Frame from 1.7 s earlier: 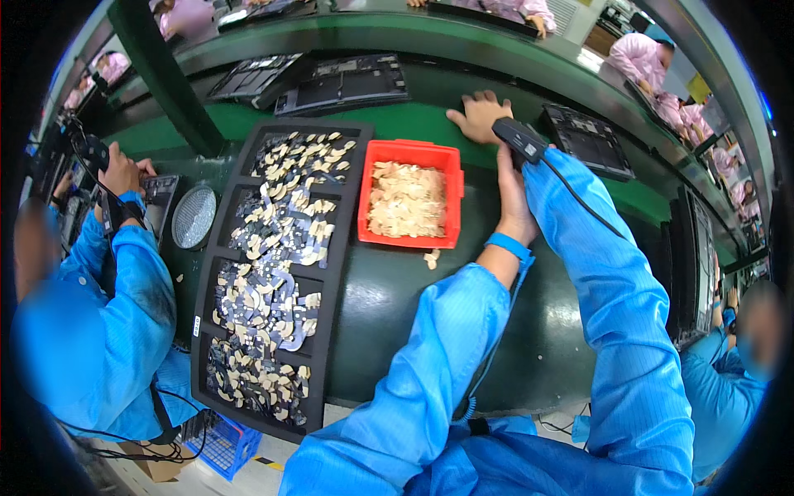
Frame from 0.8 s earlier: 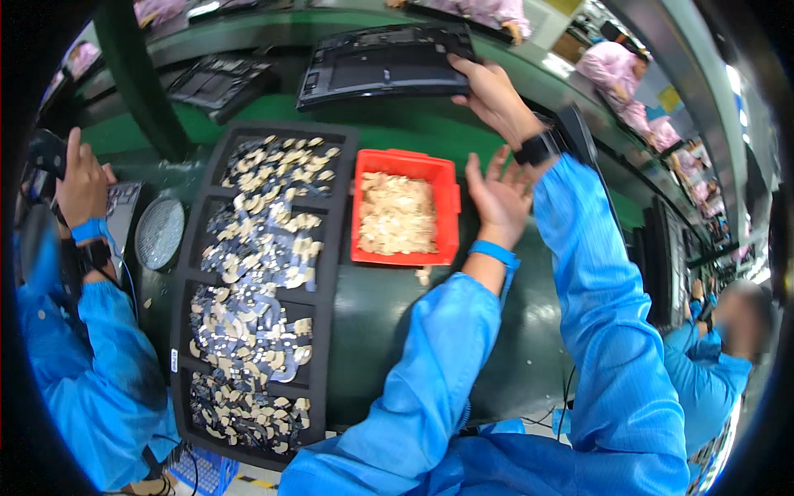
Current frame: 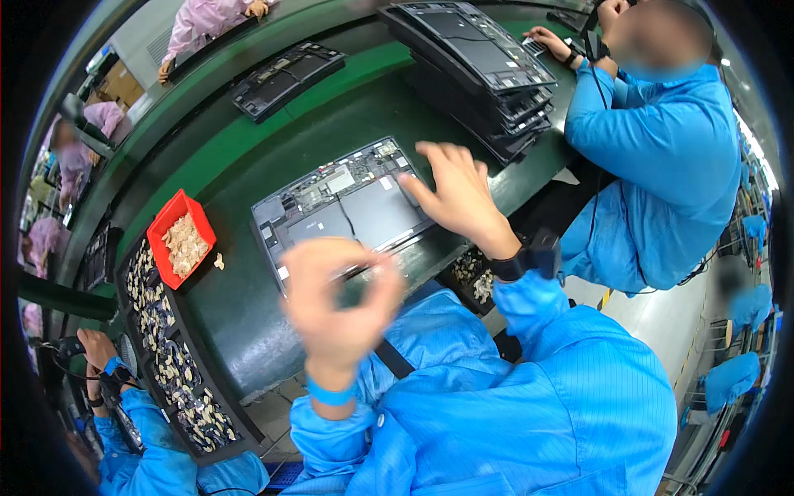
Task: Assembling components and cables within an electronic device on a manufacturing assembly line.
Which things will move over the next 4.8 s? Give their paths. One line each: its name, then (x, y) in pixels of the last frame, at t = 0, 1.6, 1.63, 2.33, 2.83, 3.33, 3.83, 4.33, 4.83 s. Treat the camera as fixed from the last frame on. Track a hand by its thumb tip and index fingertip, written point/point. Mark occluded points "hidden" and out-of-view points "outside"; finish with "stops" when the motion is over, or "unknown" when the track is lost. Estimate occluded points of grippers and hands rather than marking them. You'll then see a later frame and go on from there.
open laptop chassis: (345, 211) (289, 219) (289, 219) (289, 219) (335, 225) (346, 220) (309, 225) stops
small black flex cable: hidden hidden hidden hidden hidden (166, 314) (146, 284) (277, 244) (257, 255)
left hand: (373, 264)/(369, 256) (458, 229)/(465, 191) (459, 236)/(466, 190) (458, 215)/(449, 192) (195, 325)/(192, 323) (173, 311)/(164, 306) (139, 288)/(136, 280) (271, 253)/(257, 238) (255, 270)/(240, 259)
right hand: (404, 176)/(418, 147) (338, 210)/(337, 203) (337, 210)/(337, 203) (348, 281)/(320, 278) (358, 150)/(377, 158) (388, 172)/(393, 139) (276, 226)/(264, 212) (284, 251)/(272, 242) (280, 253)/(263, 247)

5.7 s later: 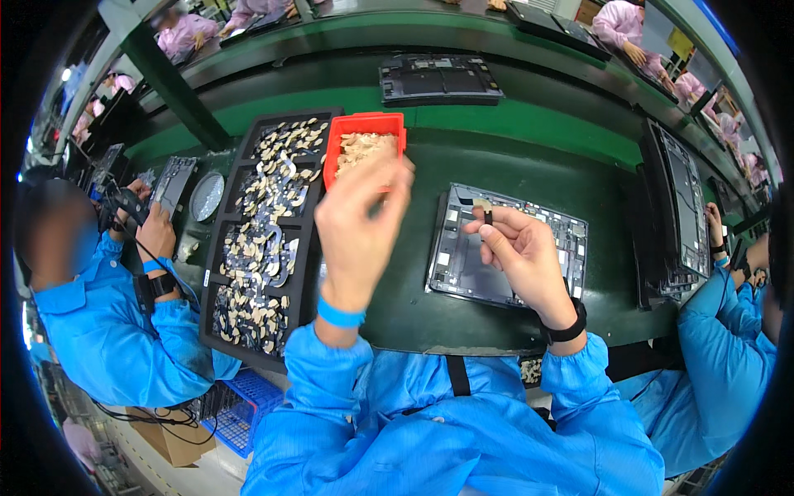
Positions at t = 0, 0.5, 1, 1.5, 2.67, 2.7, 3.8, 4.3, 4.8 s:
open laptop chassis: (509, 246) (509, 246) (509, 246) (512, 256) (485, 318) stops
small black flex cable: (488, 216) (473, 239) (466, 205) (587, 278) (539, 279) (539, 279) (568, 280) (567, 290) (567, 291)
left hand: (406, 179)/(402, 157) (462, 252)/(465, 235) (452, 209)/(443, 204) (519, 250)/(544, 197) (513, 302)/(526, 277) (513, 302)/(526, 277) (558, 299)/(562, 278) (560, 297)/(564, 287) (560, 296)/(564, 288)
right hand: (482, 225)/(471, 210) (484, 258)/(469, 247) (479, 238)/(473, 202) (589, 271)/(592, 250) (543, 273)/(542, 273) (543, 274)/(542, 274) (574, 269)/(572, 257) (585, 264)/(583, 264) (582, 267)/(580, 265)

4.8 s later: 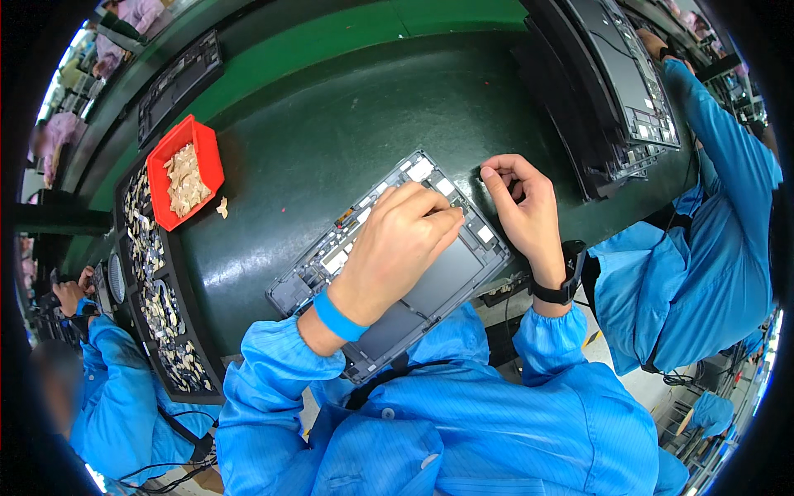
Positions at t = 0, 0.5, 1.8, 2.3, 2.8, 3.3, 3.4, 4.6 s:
open laptop chassis: (391, 265) (391, 265) (363, 162) (241, 43) stops
open laptop chassis: hidden hidden outside (162, 26) (155, 59) (326, 216) (337, 194) (351, 191)
small black flex cable: hidden hidden hidden hidden hidden (144, 233) (158, 215) (346, 290)
black foam pad: hidden hidden hidden hidden (188, 61) (360, 201) (353, 187) (324, 221)
left hand: (456, 227)/(458, 215) (458, 224)/(460, 213) (303, 329)/(222, 248) (376, 318)/(360, 278) (368, 327)/(349, 289) (149, 239)/(138, 231) (168, 229)/(158, 223) (328, 293)/(324, 262)
right hand: (486, 175)/(486, 170) (484, 180)/(484, 174) (485, 128)/(483, 111) (224, 55)/(263, 48) (192, 6)/(201, 4) (497, 186)/(486, 166) (476, 183)/(470, 161) (360, 293)/(331, 270)

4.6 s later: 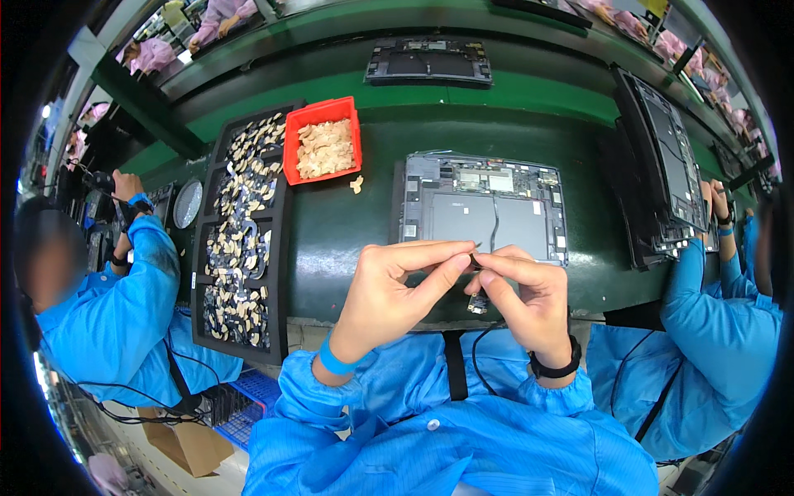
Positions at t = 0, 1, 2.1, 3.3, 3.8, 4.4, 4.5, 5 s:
open laptop chassis: (484, 211) (484, 211) (494, 212) (477, 288) stops
small black flex cable: (476, 273) (468, 221) (586, 245) (522, 260) stops
left hand: (463, 270)/(468, 245) (454, 232)/(459, 213) (511, 216)/(511, 170) (493, 277)/(512, 252) stops
right hand: (483, 279)/(469, 253) (477, 239)/(462, 222) (588, 234)/(580, 218) (527, 249)/(526, 252) stops

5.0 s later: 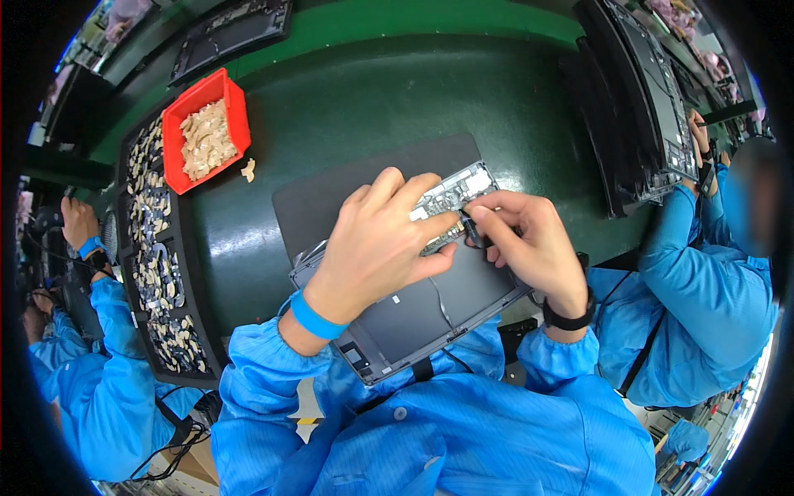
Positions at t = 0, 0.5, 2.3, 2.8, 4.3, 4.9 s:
open laptop chassis: (409, 273) (425, 268) (405, 249) outside stops
open laptop chassis: hidden hidden hidden outside (463, 147) (446, 157)
small black flex cable: (470, 224) (510, 225) hidden hidden hidden hidden
small black flex cable: hidden hidden hidden hidden (138, 191) (117, 159)
black foam pad: hidden hidden hidden hidden (440, 178) (417, 182)
left hand: (438, 250)/(449, 220) (497, 245)/(503, 223) (478, 294)/(493, 238) (435, 344)/(438, 264) (145, 189)/(133, 196) (116, 163)/(119, 160)
right hand: (474, 218)/(470, 216) (533, 193)/(531, 186) (505, 246)/(498, 228) (429, 8)/(460, 12) (558, 156)/(551, 147) (366, 206)/(351, 181)

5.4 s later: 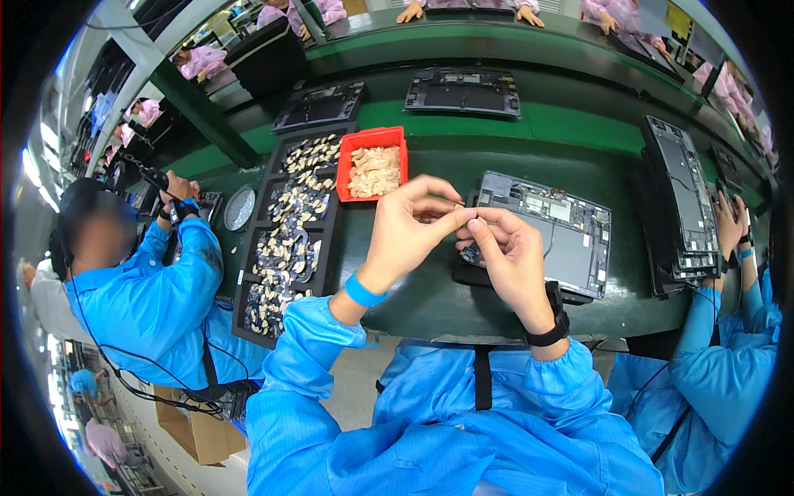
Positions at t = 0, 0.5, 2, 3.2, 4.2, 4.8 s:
open laptop chassis: (543, 233) (543, 233) (543, 233) (543, 233) (523, 310) (521, 306)
small black flex cable: (473, 221) (470, 217) (445, 255) (557, 253) (583, 285) (569, 285)
black foam pad: (515, 254) (515, 254) (515, 254) (515, 254) (508, 334) (510, 334)
left hand: (466, 210)/(459, 194) (458, 216)/(462, 204) (432, 252)/(432, 247) (557, 248)/(565, 258) (543, 297)/(562, 275) (546, 301)/(555, 276)
right hand: (473, 221)/(464, 212) (478, 219)/(468, 209) (454, 261)/(445, 262) (549, 276)/(563, 245) (588, 282)/(588, 274) (573, 277)/(572, 278)

